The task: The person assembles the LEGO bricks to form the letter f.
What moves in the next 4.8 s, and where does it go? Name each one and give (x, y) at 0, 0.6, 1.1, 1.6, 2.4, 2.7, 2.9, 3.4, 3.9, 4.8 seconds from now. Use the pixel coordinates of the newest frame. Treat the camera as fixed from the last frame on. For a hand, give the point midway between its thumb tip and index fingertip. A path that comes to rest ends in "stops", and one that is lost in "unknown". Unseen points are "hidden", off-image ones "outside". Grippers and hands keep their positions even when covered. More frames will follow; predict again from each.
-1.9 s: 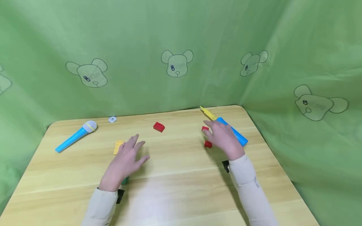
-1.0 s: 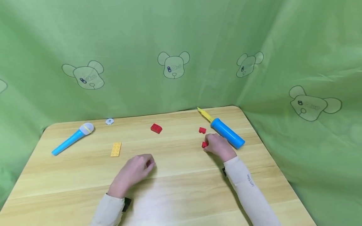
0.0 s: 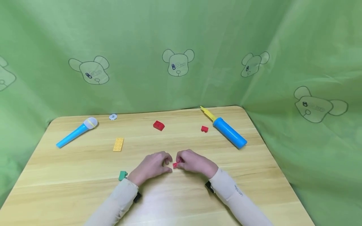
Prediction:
small red LEGO brick: (175, 165) (169, 167) (166, 167) (164, 167) (165, 167) (165, 167) (166, 167) (166, 168) hidden hidden
small red LEGO brick: (205, 129) (205, 129) (205, 129) (201, 129) (167, 159) (164, 163) stops
left hand: (181, 165) (176, 167) (174, 167) stops
right hand: (186, 164) (183, 160) (211, 127) (210, 130) (177, 158) (174, 164) stops

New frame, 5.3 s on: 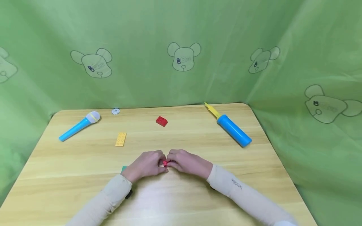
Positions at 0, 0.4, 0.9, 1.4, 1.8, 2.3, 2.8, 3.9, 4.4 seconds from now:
flat yellow LEGO plate: (121, 139) (121, 139) (121, 139) (121, 139) (121, 139) (123, 138) (144, 139) (165, 160) (165, 160)
left hand: (175, 166) (175, 165) (173, 167) (147, 137) (131, 136) (134, 144) (152, 142) (172, 162) (173, 161)

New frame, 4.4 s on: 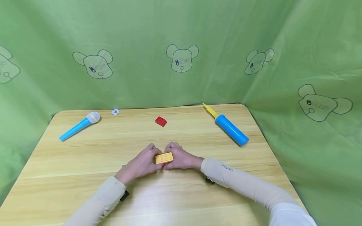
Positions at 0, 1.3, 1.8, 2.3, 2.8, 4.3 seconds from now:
small green LEGO brick: (124, 166) (124, 166) (124, 166) (124, 166) (124, 166) (151, 151)
left hand: (171, 159) (173, 160) (173, 160) (172, 160) (150, 149) (162, 151)

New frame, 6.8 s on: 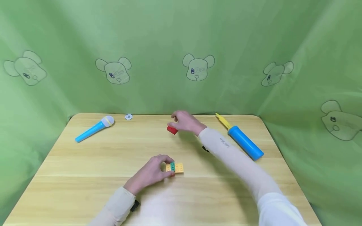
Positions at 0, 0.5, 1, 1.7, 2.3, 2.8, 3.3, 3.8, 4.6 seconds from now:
wide red LEGO brick: (173, 130) (171, 128) (171, 128) (174, 143) (176, 164) stops
right hand: (179, 121) (180, 127) (181, 129) (184, 143) (184, 164) stops

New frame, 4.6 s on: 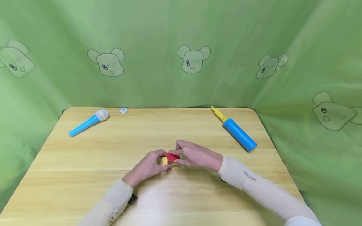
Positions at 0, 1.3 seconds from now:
flat yellow LEGO plate: (166, 161) (168, 137)
small green LEGO brick: (170, 163) (165, 134)
wide red LEGO brick: (173, 158) (169, 130)
left hand: (180, 162) (175, 143)
right hand: (182, 158) (177, 129)

